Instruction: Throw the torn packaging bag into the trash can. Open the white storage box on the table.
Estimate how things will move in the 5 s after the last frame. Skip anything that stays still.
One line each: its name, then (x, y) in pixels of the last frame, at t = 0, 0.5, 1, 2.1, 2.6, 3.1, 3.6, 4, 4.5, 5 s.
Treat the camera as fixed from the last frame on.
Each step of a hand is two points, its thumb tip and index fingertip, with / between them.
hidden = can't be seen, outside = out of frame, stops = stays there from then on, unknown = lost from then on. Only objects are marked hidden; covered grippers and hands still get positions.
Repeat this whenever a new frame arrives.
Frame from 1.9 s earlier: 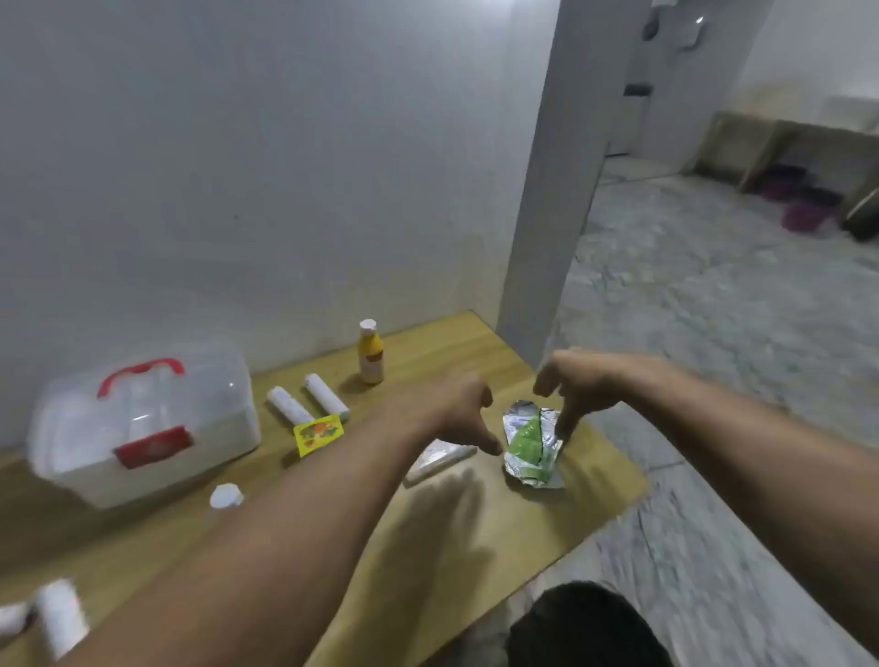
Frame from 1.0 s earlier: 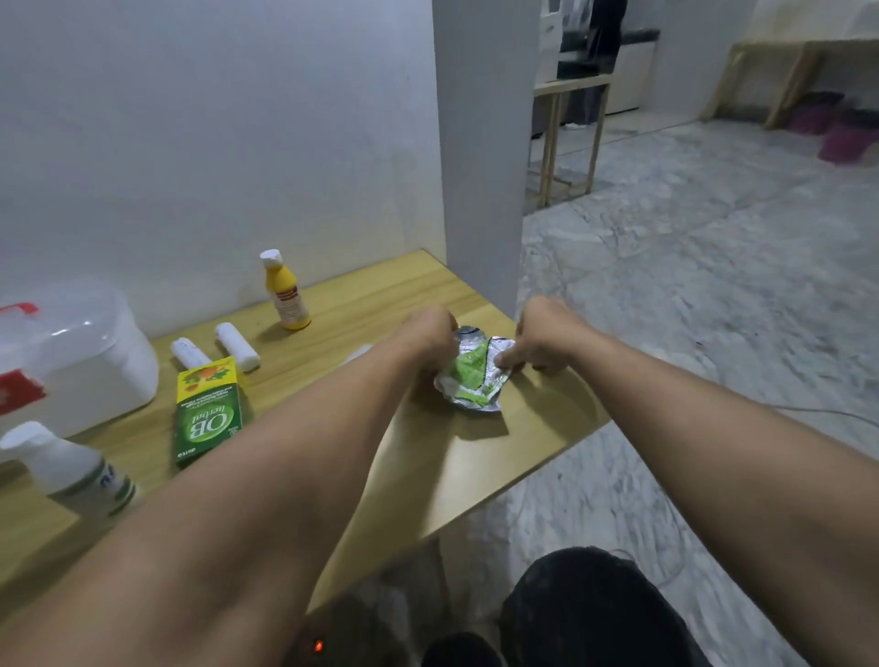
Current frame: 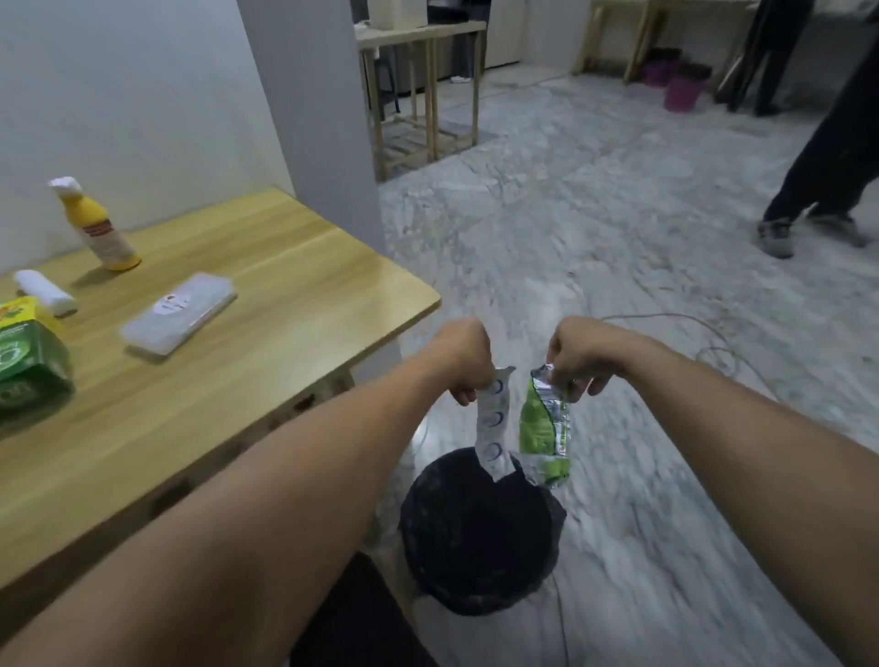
torn green foil wrapper: (544, 428) (498, 502) (470, 521) hidden hidden hidden hidden hidden hidden hidden
torn silver and blue wrapper: (494, 424) (466, 504) (452, 533) hidden hidden hidden hidden hidden hidden hidden
left hand: (481, 382)/(479, 381) (459, 475)/(460, 470) (492, 442)/(473, 425) outside outside outside outside outside outside outside
right hand: (565, 391)/(559, 386) (503, 473)/(517, 474) (510, 425)/(513, 408) outside outside outside outside outside outside outside

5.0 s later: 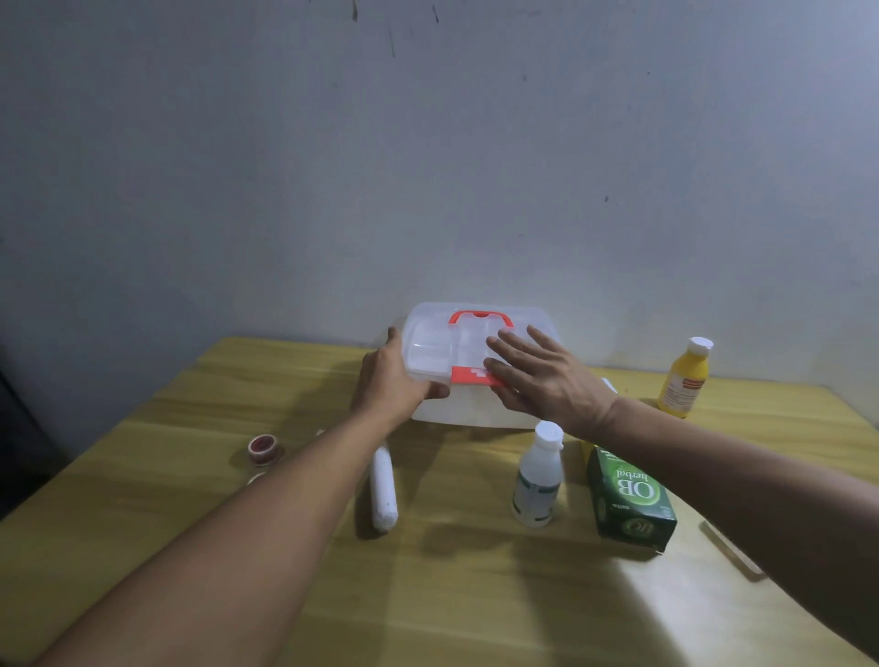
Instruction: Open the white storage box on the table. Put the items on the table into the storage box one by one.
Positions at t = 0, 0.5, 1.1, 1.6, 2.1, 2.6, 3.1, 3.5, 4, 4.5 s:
green and yellow medicine carton: (630, 495) (630, 495) (630, 495) (630, 495) (630, 495) (646, 477) (574, 360) (547, 368) (517, 384) (506, 388)
left hand: (454, 395)/(409, 350) (444, 372)/(387, 305) (434, 374)/(413, 337) (469, 371)/(425, 319) (460, 362)/(432, 323) (455, 363)/(458, 331) (455, 362)/(452, 333) (458, 360)/(445, 333) (459, 360)/(444, 332) (455, 360)/(459, 331)
right hand: (494, 377)/(494, 362) (516, 292)/(514, 284) (518, 218)/(543, 267) (545, 215)/(558, 258) (593, 348)/(595, 357) (610, 454)/(641, 434) (547, 365)/(539, 336) (554, 369)/(517, 347) (514, 404)/(506, 365) (516, 399)/(500, 377)

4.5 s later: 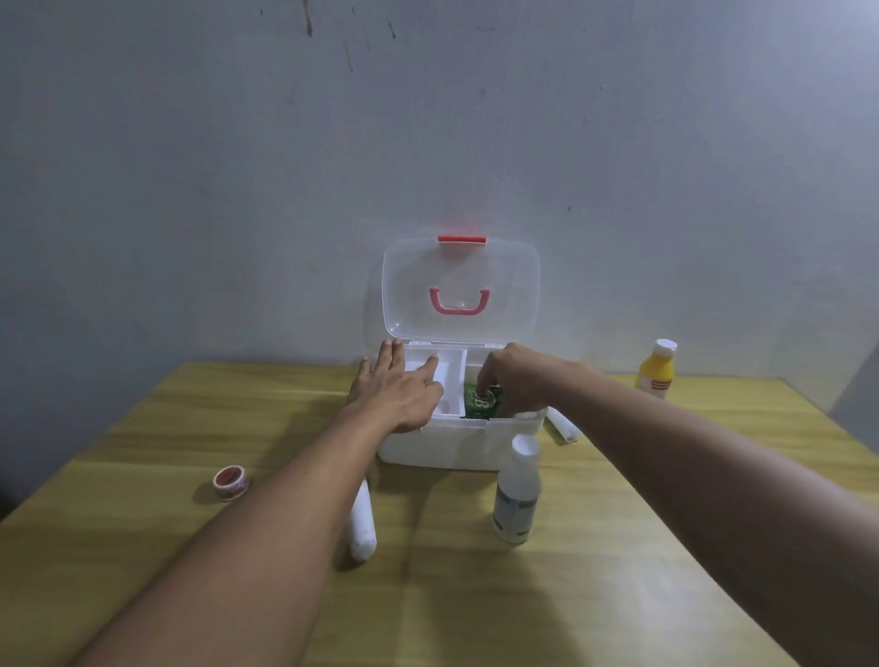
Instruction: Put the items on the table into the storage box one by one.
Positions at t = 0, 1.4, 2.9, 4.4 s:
green and yellow medicine carton: (482, 400) (501, 407) stops
flat white gauze packet: hidden (719, 514) (485, 393) (498, 392)
left hand: (429, 376)/(432, 345) (437, 373)/(440, 342) (459, 370)/(452, 353) (436, 368)/(436, 349)
right hand: (493, 411)/(475, 390) (744, 530)/(678, 469) (489, 411)/(482, 371) (525, 470)/(504, 442)

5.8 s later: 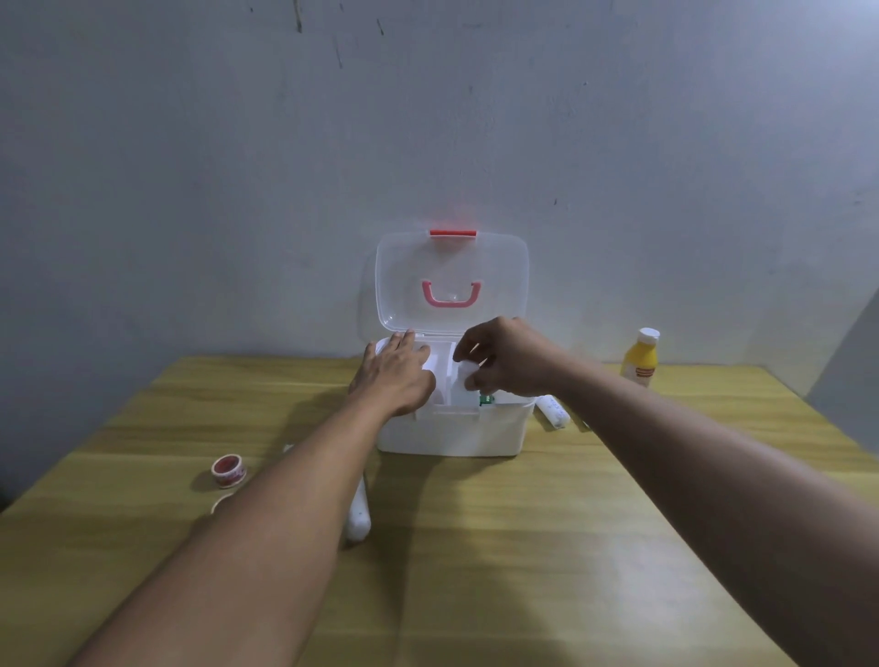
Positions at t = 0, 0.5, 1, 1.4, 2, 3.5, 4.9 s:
yellow bottle with white cap: (639, 362) (639, 362) (637, 375) (623, 359) (513, 365) (508, 382) (508, 382)
pair of white bandage rolls: (563, 414) (563, 414) (563, 414) (563, 414) (563, 414) (562, 397) (571, 316)
right hand: (473, 385)/(459, 361) (476, 388)/(461, 347) (640, 351)/(631, 330) (643, 324)/(619, 318) (515, 328)/(502, 313) (571, 414)/(578, 407) (585, 316)/(575, 287)

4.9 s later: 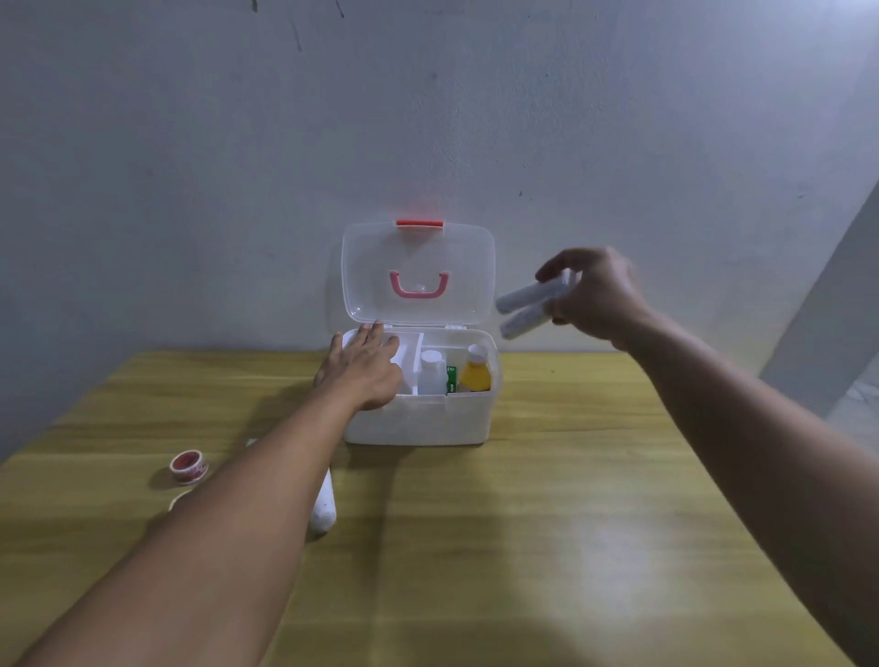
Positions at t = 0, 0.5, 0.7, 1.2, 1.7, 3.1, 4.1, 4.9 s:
pair of white bandage rolls: (533, 305) (478, 357) (469, 373) (468, 380) stops
pair of white bandage rolls: (323, 502) (323, 502) (323, 502) (323, 502) (323, 502) (283, 416) (394, 360) (396, 356)
left hand: (385, 359)/(393, 329) (380, 360)/(392, 328) (386, 360)/(393, 329) (387, 356)/(392, 326) (327, 362)/(339, 353) (299, 427)/(297, 423) (374, 325)/(383, 341) (225, 485)/(223, 436)
right hand: (547, 306)/(538, 277) (497, 334)/(462, 340) (481, 363)/(444, 367) (453, 344)/(441, 325) (438, 365)/(432, 333) stops

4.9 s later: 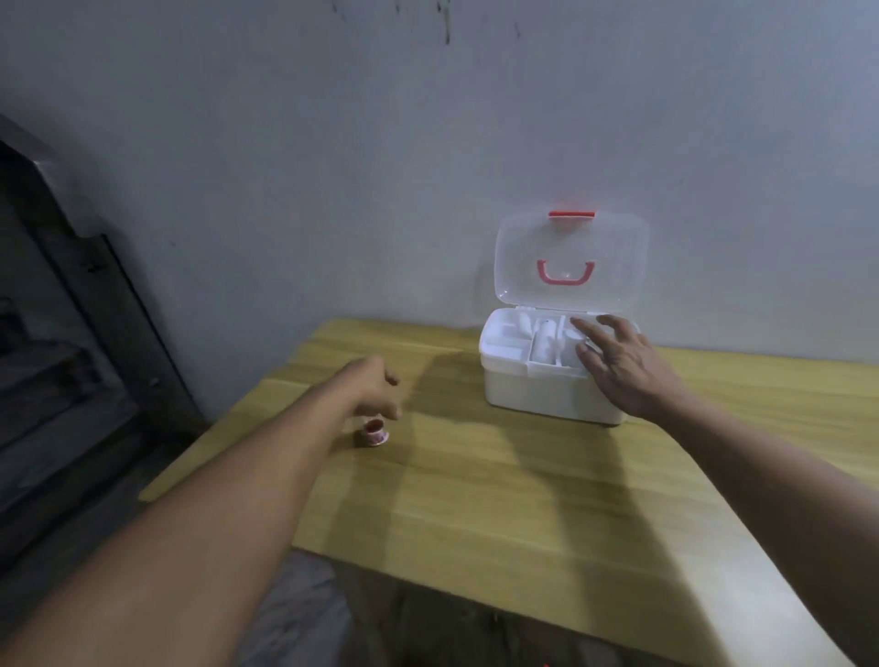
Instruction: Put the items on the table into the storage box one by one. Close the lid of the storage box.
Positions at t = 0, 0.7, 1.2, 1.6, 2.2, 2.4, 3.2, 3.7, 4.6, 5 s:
pair of red and white tape rolls: (374, 430) (390, 404) (484, 322) (523, 333) (521, 346) (524, 349) hidden hidden (517, 350) (517, 350)
left hand: (399, 418)/(396, 383) (397, 423)/(395, 412) (491, 338)/(492, 316) (520, 342)/(514, 339) (526, 346)/(526, 338) (525, 351)/(529, 340) (542, 331)/(511, 314) (541, 334)/(508, 309) (530, 327)/(511, 303) (540, 383)/(510, 301)
right hand: (581, 345)/(576, 319) (578, 344)/(572, 320) (577, 344)/(573, 320) (578, 343)/(573, 317) (578, 343)/(574, 318) (578, 343)/(574, 318) (599, 252)/(612, 206) (572, 219)/(577, 207) (587, 376)/(573, 358) (577, 384)/(586, 317)

